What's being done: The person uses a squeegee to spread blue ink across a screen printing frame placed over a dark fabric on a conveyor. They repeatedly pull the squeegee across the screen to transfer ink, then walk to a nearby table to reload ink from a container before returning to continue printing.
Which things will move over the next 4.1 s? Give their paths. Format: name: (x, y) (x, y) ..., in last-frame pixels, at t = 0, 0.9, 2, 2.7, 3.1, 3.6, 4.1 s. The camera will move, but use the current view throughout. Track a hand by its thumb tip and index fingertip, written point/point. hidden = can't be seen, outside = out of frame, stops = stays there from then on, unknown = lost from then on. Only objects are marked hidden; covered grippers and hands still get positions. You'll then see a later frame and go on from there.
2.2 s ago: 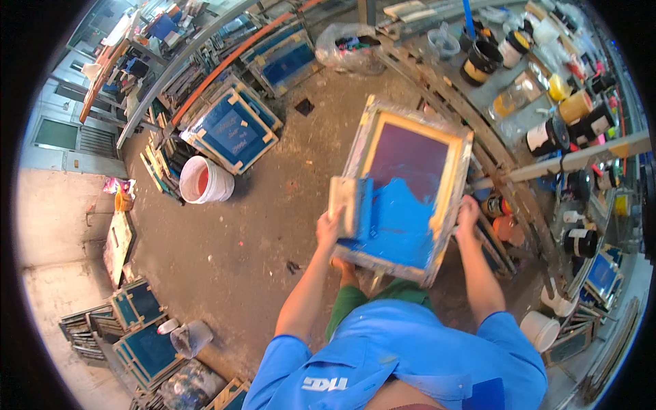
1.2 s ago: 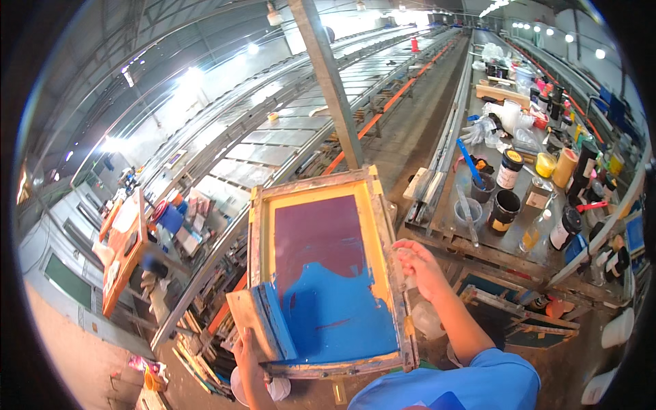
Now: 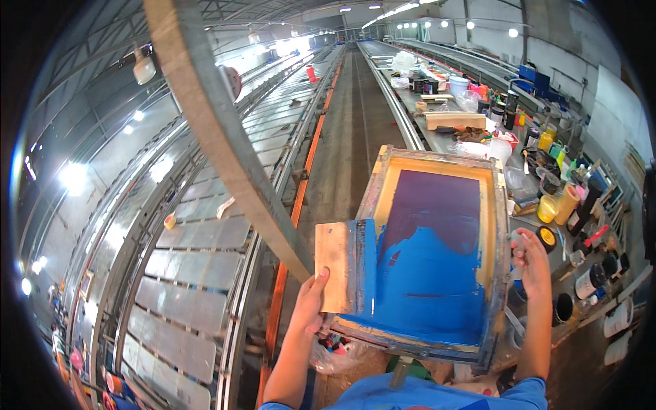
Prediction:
screen printing frame with blue ink: (428, 251) (369, 125) (350, 86) (353, 76) (351, 69) (349, 65) (353, 62)
wooden squeegee with blue blade: (343, 266) (323, 145) (323, 99) (332, 84) (332, 77) (334, 71) (339, 66)
left hand: (324, 269)/(337, 270) (313, 142)/(316, 150) (318, 96)/(319, 102) (327, 82)/(329, 86) (329, 75)/(329, 80) (331, 69)/(331, 73) (336, 64)/(335, 68)
right hand: (524, 235)/(520, 230) (412, 116)/(413, 116) (374, 83)/(374, 83) (372, 73)/(372, 74) (368, 66)/(368, 66) (366, 61)/(366, 62) (367, 59)/(367, 60)

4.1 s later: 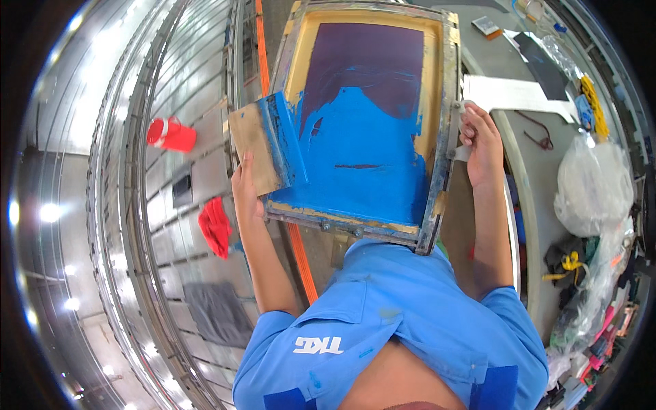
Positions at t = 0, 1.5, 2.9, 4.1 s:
screen printing frame with blue ink: (359, 116) outside outside outside
wooden squeegee with blue blade: (265, 145) outside outside outside
left hand: (243, 155)/(251, 153) outside outside outside
right hand: (469, 111)/(463, 104) outside outside outside

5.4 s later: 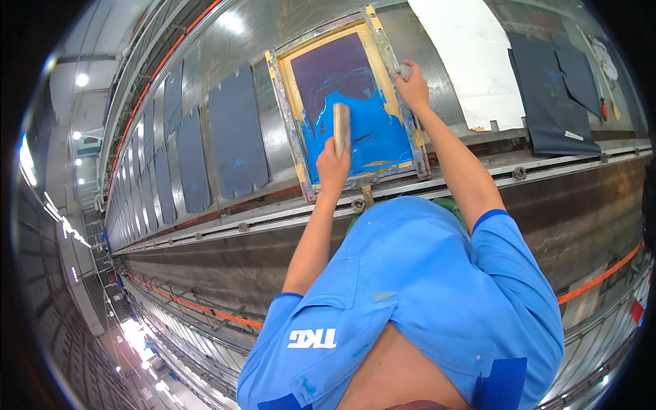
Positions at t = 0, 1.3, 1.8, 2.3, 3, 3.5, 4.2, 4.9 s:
wooden squeegee with blue blade: (341, 130) (358, 152) (349, 95) (355, 127) (356, 126) (363, 152) (361, 125) (369, 191)
left hand: (346, 147)/(334, 139) (342, 159)/(352, 148) (330, 105)/(337, 93) (334, 137)/(341, 122) (334, 136)/(340, 122) (342, 160)/(348, 147) (341, 136)/(345, 123) (348, 207)/(354, 186)
right hand: (395, 76)/(406, 63) (408, 74)/(410, 70) (370, 94)/(366, 84) (381, 126)/(372, 114) (380, 124)/(371, 111) (387, 155)/(378, 139) (384, 127)/(376, 115) (395, 198)/(381, 183)

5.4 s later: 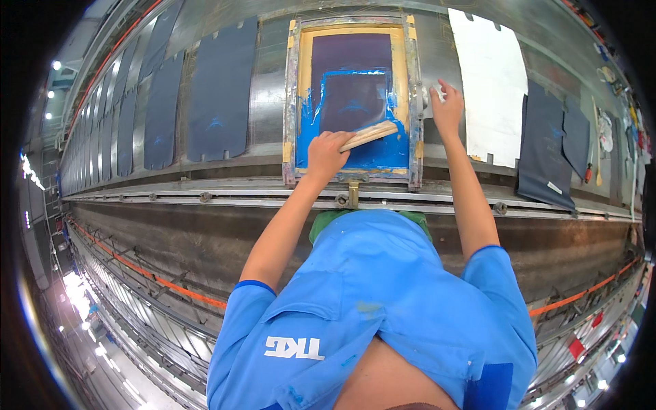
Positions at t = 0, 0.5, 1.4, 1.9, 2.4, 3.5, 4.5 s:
screen printing frame with blue ink: (353, 98) (353, 98) (353, 98) (352, 96) (260, 103) (223, 114) (208, 115)
wooden squeegee with blue blade: (364, 137) (317, 150) (335, 124) (362, 173) (267, 158) (218, 156) (221, 126)
left hand: (345, 151)/(354, 136) (302, 167)/(305, 154) (331, 147)/(330, 136) (340, 180)/(357, 163) (251, 173)/(256, 155) (203, 159)/(209, 149) (206, 130)/(212, 121)
right hand: (424, 92)/(433, 82) (425, 78)/(424, 73) (426, 77)/(425, 71) (431, 73)/(428, 70) (341, 64)/(340, 62) (280, 86)/(283, 85) (238, 129)/(235, 117)

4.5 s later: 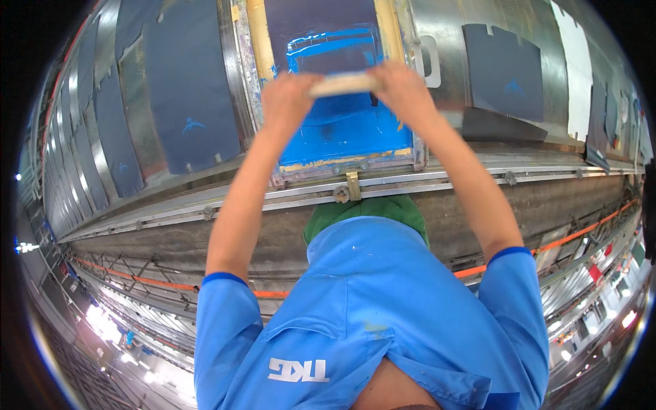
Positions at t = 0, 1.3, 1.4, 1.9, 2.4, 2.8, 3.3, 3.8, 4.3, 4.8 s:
screen printing frame with blue ink: (332, 74) (332, 74) (332, 74) (329, 66) (220, 98) (208, 107) (202, 107) stops
wooden squeegee with blue blade: (342, 86) (349, 113) (349, 130) (351, 143) (243, 157) (219, 178) (197, 116) (211, 159) (201, 121) (190, 100)
left hand: (308, 93)/(320, 78) (314, 121)/(327, 105) (316, 137)/(328, 121) (322, 156)/(333, 134) (228, 180)/(227, 158) (203, 192)/(205, 176) (183, 128)/(186, 115) (193, 166)/(197, 151) (183, 131)/(187, 116) (176, 116)/(179, 100)
right hand: (379, 90)/(371, 73) (380, 123)/(375, 105) (378, 139)/(375, 120) (423, 32)/(423, 30) (299, 39)/(302, 37) (261, 56)/(266, 51) (215, 89)/(216, 68) (233, 160)/(223, 145) (226, 116)/(223, 108) (211, 93)/(213, 91)

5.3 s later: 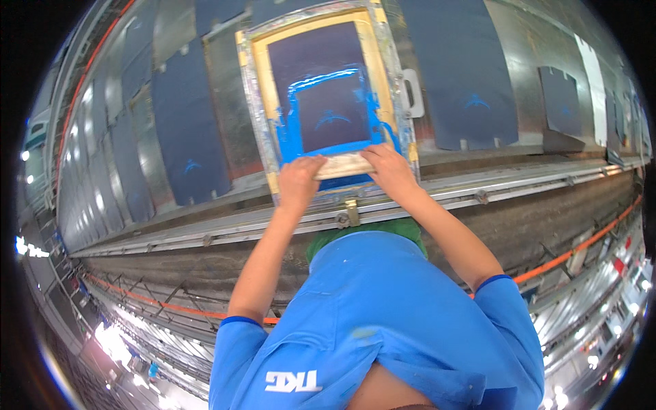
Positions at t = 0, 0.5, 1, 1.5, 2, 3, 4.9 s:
screen printing frame with blue ink: (327, 105) (330, 104) (206, 144) (218, 142) (209, 149) (209, 149) (148, 178)
wooden squeegee with blue blade: (343, 165) (349, 173) (224, 195) (229, 218) (206, 136) (221, 188) (165, 215)
left hand: (313, 174)/(323, 158) (324, 189)/(331, 168) (221, 212)/(217, 196) (215, 224)/(217, 211) (195, 145)/(198, 134) (205, 193)/(209, 181) (163, 227)/(158, 215)
right hand: (367, 172)/(361, 152) (409, 61)/(411, 56) (262, 99)/(264, 92) (262, 103)/(266, 97) (218, 138)/(217, 121) (242, 190)/(231, 176) (170, 145)/(176, 140)

